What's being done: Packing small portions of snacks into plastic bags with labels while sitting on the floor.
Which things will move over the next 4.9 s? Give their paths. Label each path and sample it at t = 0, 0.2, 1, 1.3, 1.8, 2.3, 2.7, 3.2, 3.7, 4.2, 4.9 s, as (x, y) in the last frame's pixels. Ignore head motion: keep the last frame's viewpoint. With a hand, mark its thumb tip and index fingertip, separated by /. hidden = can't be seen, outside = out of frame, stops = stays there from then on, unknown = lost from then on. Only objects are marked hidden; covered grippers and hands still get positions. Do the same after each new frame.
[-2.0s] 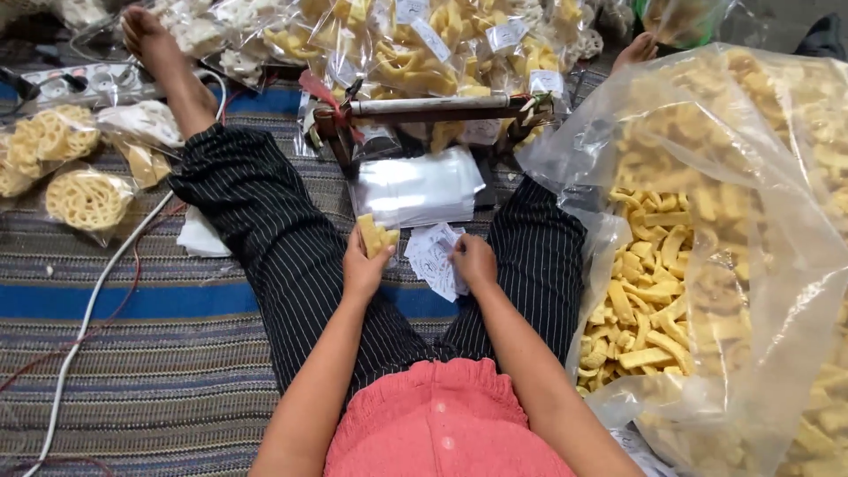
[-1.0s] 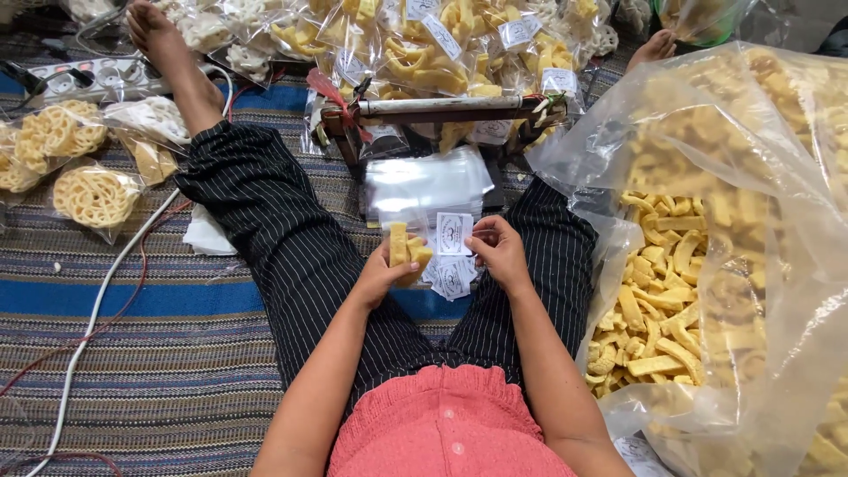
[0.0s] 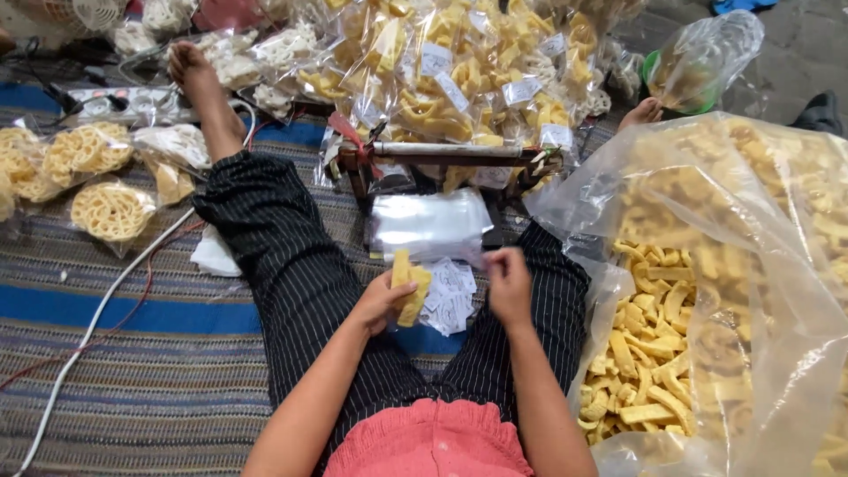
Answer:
small clear bag of yellow snacks: (409, 286) (432, 279) (450, 310) (453, 320) (458, 334) (460, 353) (454, 355) (452, 293) (467, 255) (451, 233) (460, 220)
white printed paper label: (469, 252) (517, 220) (488, 297) (489, 325) (487, 338) (480, 353) (453, 359) (460, 305) (462, 256) (455, 230) (464, 209)
left hand: (416, 287)/(410, 272) (445, 307)/(433, 260) (432, 343)/(445, 288) (430, 349)/(447, 301) (430, 359)/(451, 312) (429, 375)/(464, 340) (433, 384)/(453, 330) (451, 336)/(449, 276) (463, 302)/(462, 290) (434, 226)/(447, 223) (439, 178)/(436, 183)
right hand: (489, 264)/(488, 263) (529, 230)/(544, 212) (508, 305)/(505, 290) (512, 330)/(494, 321) (501, 340)/(488, 333) (504, 358)/(484, 356) (478, 364)/(474, 357) (515, 282)/(507, 255) (493, 294)/(496, 291) (484, 229)/(472, 224) (495, 180)/(493, 184)

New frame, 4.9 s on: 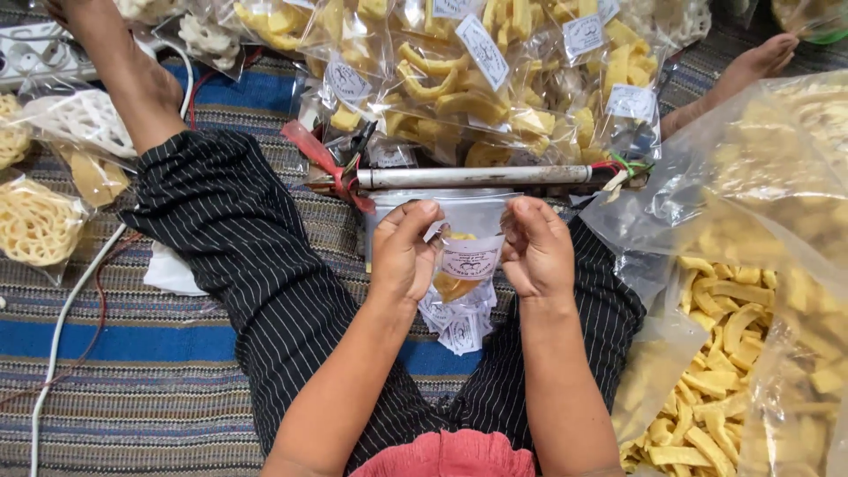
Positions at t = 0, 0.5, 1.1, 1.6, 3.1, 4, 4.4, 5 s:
small clear bag of yellow snacks: (462, 262) (458, 258) (473, 275) (526, 227) outside stops
white printed paper label: (469, 258) (463, 252) (500, 223) (538, 192) (591, 3) stops
small clear plastic bag: hidden hidden hidden hidden (505, 464) (479, 400) (519, 471) (469, 431)
left hand: (433, 205)/(428, 212) (423, 193)/(421, 196) (497, 360)/(489, 366) (349, 276)/(353, 245) (491, 413)/(497, 415) (495, 366)/(499, 368) outside (458, 432)/(461, 429)
right hand: (519, 201)/(515, 205) (513, 192)/(514, 198) (520, 337)/(513, 345) (545, 386)/(538, 298) (536, 472)/(531, 471) outside/(515, 452) (540, 474)/outside (675, 348)/(686, 316)

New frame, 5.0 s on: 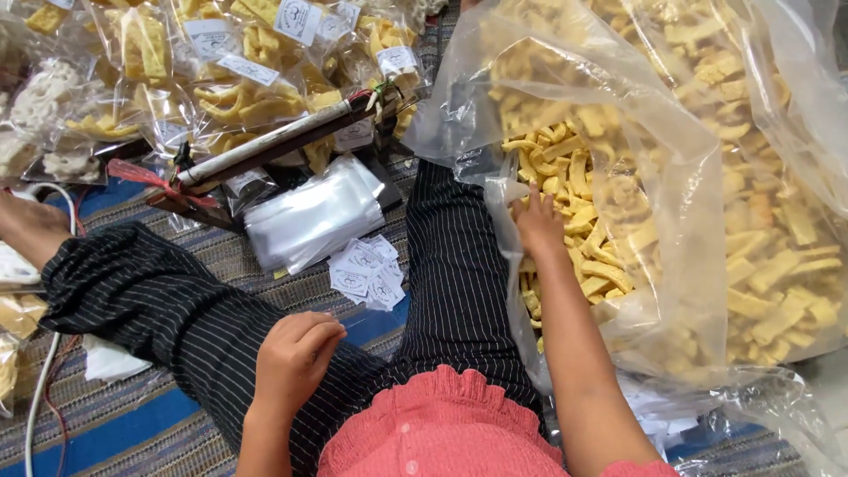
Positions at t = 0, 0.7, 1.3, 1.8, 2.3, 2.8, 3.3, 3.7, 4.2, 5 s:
small clear plastic bag: (347, 329) (304, 327) (379, 312) (367, 322) (378, 316) (372, 308) (368, 321) (364, 310) (310, 260) (316, 265)
handful of yellow snack sticks: hidden (570, 210) (445, 245) (379, 307) (380, 296) (370, 292) (372, 304) (366, 292) (304, 232) (311, 243)
left hand: (340, 335)/(337, 329) (307, 310)/(303, 303) (379, 320)/(373, 324) (369, 333)/(366, 329) (387, 331)/(380, 321) (383, 330)/(374, 331) (377, 337)/(369, 333) (371, 325)/(369, 322) (309, 235)/(308, 226) (316, 246)/(311, 243)
right hand: (521, 216)/(519, 192) (560, 222)/(579, 198) (455, 261)/(478, 242) (398, 339)/(397, 316) (381, 326)/(365, 285) (376, 299)/(364, 284) (386, 293)/(372, 294) (371, 279)/(367, 277) (285, 204)/(286, 183) (312, 237)/(331, 226)

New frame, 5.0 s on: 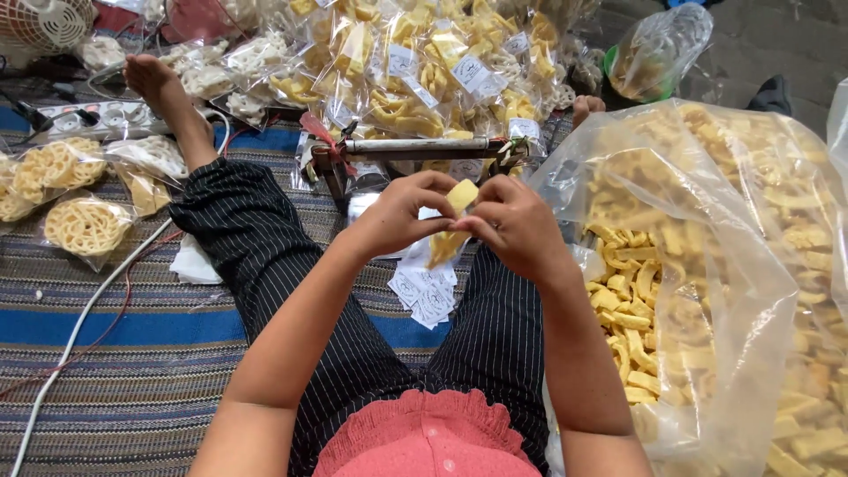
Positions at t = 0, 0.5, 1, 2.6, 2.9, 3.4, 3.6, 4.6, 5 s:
small clear plastic bag: (448, 241) (416, 304) (450, 266) (465, 370) (464, 363) (470, 259) (472, 254) (460, 277) (450, 294)
handful of yellow snack sticks: (453, 223) (425, 291) (460, 256) (461, 372) (462, 365) (462, 262) (468, 255) (455, 283) (443, 309)
curved yellow snack piece: hidden hidden hidden hidden hidden (522, 237) (511, 238) (473, 256) (467, 271)
left hand: (456, 226)/(452, 223) (461, 254)/(461, 250) (435, 277)/(448, 234) (439, 387)/(454, 364) (437, 382)/(459, 355) (450, 290)/(448, 248) (452, 281)/(451, 241) (448, 303)/(448, 271) (446, 310)/(451, 274)
right hand: (461, 216)/(473, 217) (452, 274)/(460, 257) (497, 236)/(490, 228) outside unknown

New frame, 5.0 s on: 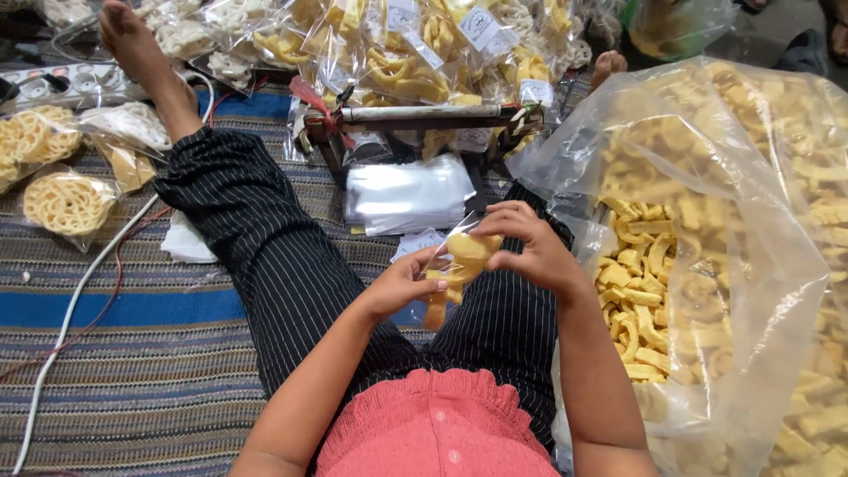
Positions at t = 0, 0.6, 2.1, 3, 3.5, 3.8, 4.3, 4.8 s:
small clear plastic bag: (453, 269) (398, 279) (362, 296) (456, 313) (461, 300) (445, 282) (442, 328) (434, 329)
handful of yellow snack sticks: (445, 285) (401, 292) (369, 311) (449, 314) (455, 301) (446, 280) (440, 341) (430, 340)
curved yellow snack piece: (472, 246) (397, 259) (358, 275) hidden hidden hidden hidden hidden
white printed paper label: hidden hidden hidden (469, 308) (462, 312) (445, 290) (443, 314) (438, 310)
left hand: (448, 285)/(453, 247) (405, 274)/(400, 246) (361, 304)/(362, 267) (454, 342)/(460, 294) (452, 335)/(461, 288) (454, 311)/(443, 248) (455, 334)/(451, 281) (448, 327)/(447, 287)
right hand: (478, 259)/(475, 235) (460, 224)/(463, 199) (416, 263)/(419, 259) (479, 309)/(479, 316) (540, 248)/(533, 248) (598, 203)/(600, 175) (453, 312)/(454, 307) (447, 301)/(452, 296)

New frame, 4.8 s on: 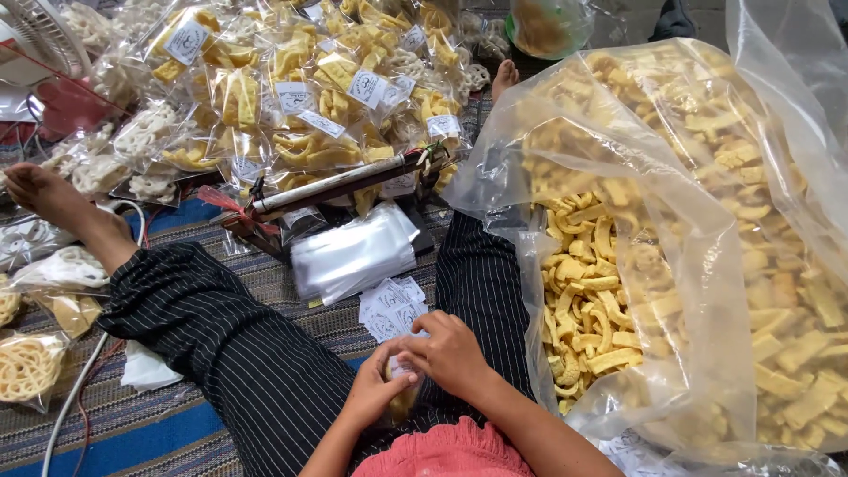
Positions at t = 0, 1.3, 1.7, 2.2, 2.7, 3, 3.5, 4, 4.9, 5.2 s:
small clear plastic bag: (401, 388) (399, 375) (402, 382) (388, 364) (387, 360) (388, 360) (385, 356) (383, 356) (400, 374) (404, 379)
handful of yellow snack sticks: (400, 400) (399, 387) (400, 397) (391, 380) (391, 374) (391, 376) (388, 371) (387, 371) (402, 383) (405, 391)
white printed paper label: (400, 367) (399, 363) (401, 371) (389, 360) (385, 354) (386, 353) (383, 349) (379, 350) (398, 362) (406, 368)
left hand: (417, 380)/(407, 339) (414, 372)/(402, 335) (407, 367)/(407, 358) (383, 349)/(384, 348) (378, 344)/(378, 339) (378, 343)/(378, 343) (372, 339)/(373, 339) (369, 341)/(369, 329) (407, 358)/(406, 357) (412, 357)/(405, 334)
right hand: (401, 357)/(406, 350) (417, 357)/(406, 349) (408, 358)/(400, 330) (632, 218)/(717, 205) (499, 343)/(486, 293) (498, 329)/(477, 298) (708, 137)/(719, 105) (630, 193)/(655, 169) (411, 360)/(402, 344) (411, 354)/(412, 357)

